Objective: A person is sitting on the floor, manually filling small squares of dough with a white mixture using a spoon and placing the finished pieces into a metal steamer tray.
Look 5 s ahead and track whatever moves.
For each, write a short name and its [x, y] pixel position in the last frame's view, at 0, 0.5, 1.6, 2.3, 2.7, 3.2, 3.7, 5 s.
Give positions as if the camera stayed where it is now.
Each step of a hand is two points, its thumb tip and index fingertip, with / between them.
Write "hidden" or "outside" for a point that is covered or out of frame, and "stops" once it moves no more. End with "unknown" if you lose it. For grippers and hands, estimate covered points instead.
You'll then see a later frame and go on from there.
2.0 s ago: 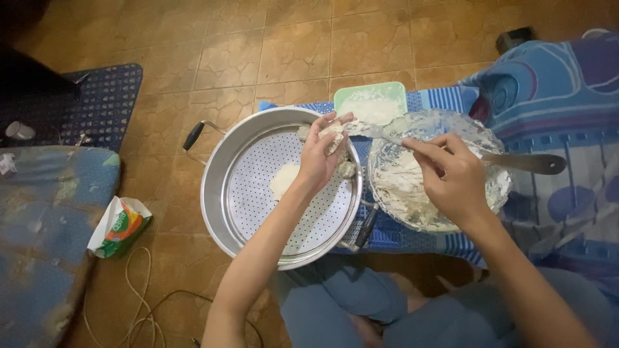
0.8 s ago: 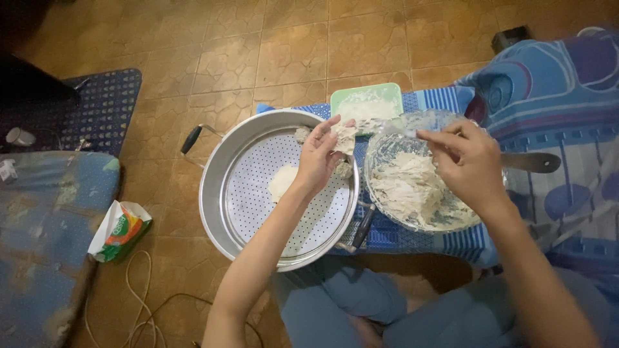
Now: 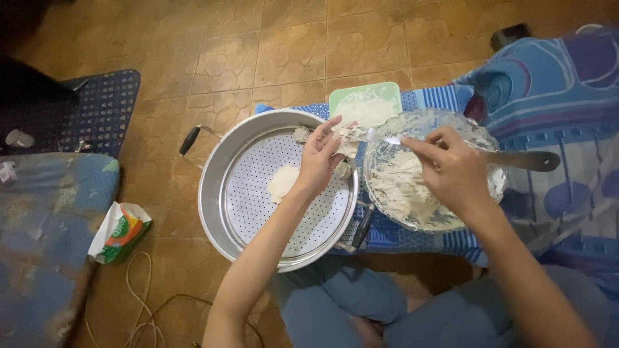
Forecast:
metal fork: [393, 140] [403, 139] [403, 135] [393, 139] [397, 138] [394, 144] [399, 141] [468, 170]
left hand: [338, 140]/[340, 118] [336, 140]/[337, 117] [338, 139]/[340, 115] [336, 138]/[338, 114] [337, 136]/[337, 112] [334, 138]/[339, 112] [334, 140]/[340, 112] [324, 136]/[336, 119]
right hand: [421, 152]/[406, 139] [428, 151]/[414, 139] [425, 141]/[414, 134] [421, 147]/[405, 143] [424, 141]/[407, 138] [419, 147]/[407, 145] [420, 147]/[408, 141] [470, 172]/[486, 171]

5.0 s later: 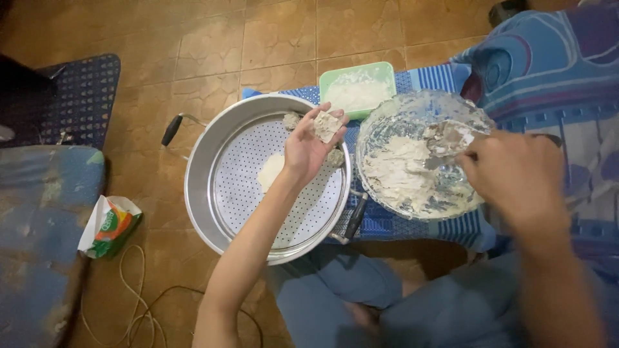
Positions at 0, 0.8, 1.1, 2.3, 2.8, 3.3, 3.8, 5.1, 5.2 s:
metal fork: [466, 155] [437, 165] [446, 164] [420, 147] [419, 165] [411, 157] [432, 161] [424, 141] [423, 137]
right hand: [468, 157]/[485, 156] [441, 160]/[451, 168] [452, 157]/[467, 161] [428, 147]/[438, 143] [419, 161]/[432, 160] [418, 154]/[428, 150] [432, 157]/[441, 155] [433, 144]/[443, 142] [434, 138]/[441, 135]

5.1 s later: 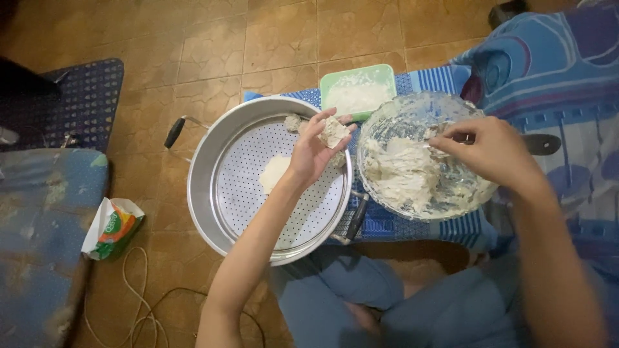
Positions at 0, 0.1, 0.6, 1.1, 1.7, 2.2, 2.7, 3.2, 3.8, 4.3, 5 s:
metal fork: [424, 141] [423, 138] [387, 131] [388, 133] [397, 125] [394, 129] [387, 131] [384, 132] [393, 130] [397, 127] [383, 133]
left hand: [323, 124]/[333, 109] [325, 125]/[335, 109] [325, 117]/[345, 107] [344, 133]/[351, 114] [334, 129]/[337, 107] [335, 132]/[336, 107] [334, 131]/[335, 104] [342, 142]/[342, 108] [346, 148]/[349, 112] [334, 131]/[349, 115] [326, 123]/[341, 105]
right hand: [433, 145]/[443, 142] [434, 138]/[441, 135] [412, 133]/[401, 130] [410, 134]/[399, 129] [418, 124]/[407, 121] [416, 130]/[404, 124] [410, 131]/[400, 129] [407, 135]/[397, 132] [425, 138]/[408, 125] [429, 139]/[411, 121] [405, 135]/[396, 135]

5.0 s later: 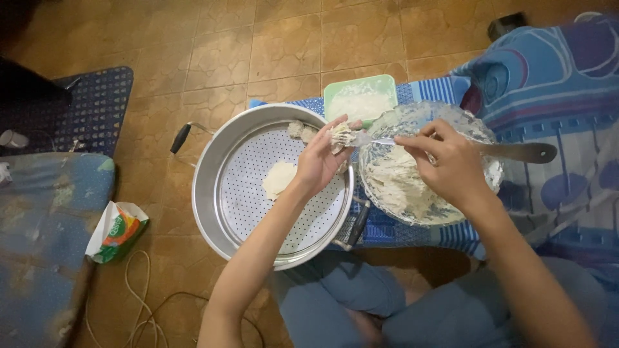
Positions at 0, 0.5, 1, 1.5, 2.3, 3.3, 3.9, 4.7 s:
metal fork: [386, 141] [394, 132] [398, 133] [391, 133] [388, 140] [396, 134] [402, 131] [391, 137]
left hand: [330, 130]/[345, 113] [324, 129]/[340, 113] [326, 131]/[340, 118] [327, 127]/[339, 115] [327, 129]/[337, 111] [327, 136]/[340, 112] [326, 133]/[328, 113] [336, 136]/[329, 109]
right hand: [407, 143]/[398, 144] [417, 133]/[408, 132] [420, 135]/[411, 132] [410, 137]/[404, 134] [413, 142]/[402, 141] [423, 134]/[411, 132] [426, 144]/[415, 129] [412, 138]/[404, 138]

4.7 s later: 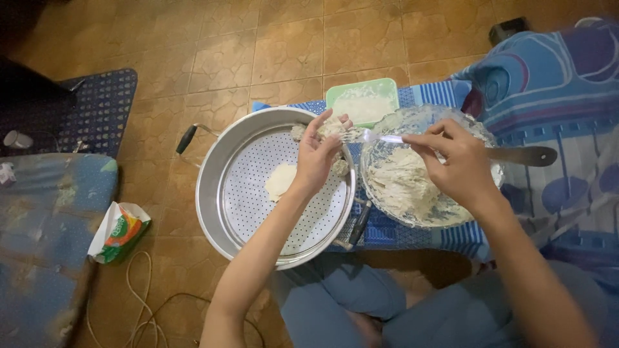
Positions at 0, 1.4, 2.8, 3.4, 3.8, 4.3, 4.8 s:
metal fork: [393, 138] [395, 138] [385, 144] [398, 135] [391, 141] [403, 133] [408, 134]
left hand: [338, 137]/[331, 110] [334, 140]/[329, 105] [325, 135]/[328, 104] [335, 140]/[327, 107] [332, 136]/[334, 107] [332, 135]/[335, 116] [325, 133]/[331, 117]
right hand: [414, 140]/[405, 140] [418, 138]/[409, 137] [406, 145]/[398, 144] [419, 134]/[411, 130] [413, 139]/[405, 139] [423, 134]/[416, 131] [433, 142]/[424, 131]

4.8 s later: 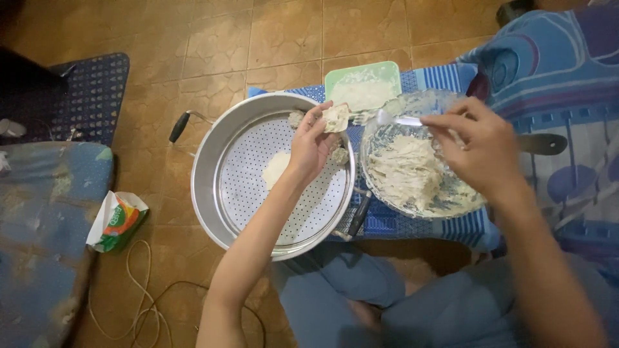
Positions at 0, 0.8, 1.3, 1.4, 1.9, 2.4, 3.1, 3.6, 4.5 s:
metal fork: [408, 121] [425, 174] [415, 160] [415, 158] [402, 127] [395, 130] [392, 128] [397, 122] [381, 141]
dough square with white filling: [336, 118] [336, 125] [336, 126] [336, 126] [341, 130] [342, 129] [335, 124] [336, 124] [336, 146]
left hand: [322, 121]/[329, 104] [331, 122]/[333, 104] [329, 123]/[332, 105] [328, 121]/[332, 104] [329, 121]/[340, 106] [345, 130]/[344, 106] [337, 125]/[333, 102] [330, 122]/[331, 100] [318, 114]/[348, 115]
right hand: [434, 129]/[426, 118] [423, 176]/[434, 184] [428, 158]/[431, 162] [428, 156]/[430, 158] [424, 136]/[420, 131] [415, 133]/[409, 127] [416, 130]/[408, 127] [418, 126]/[409, 121] [412, 147]/[395, 139]

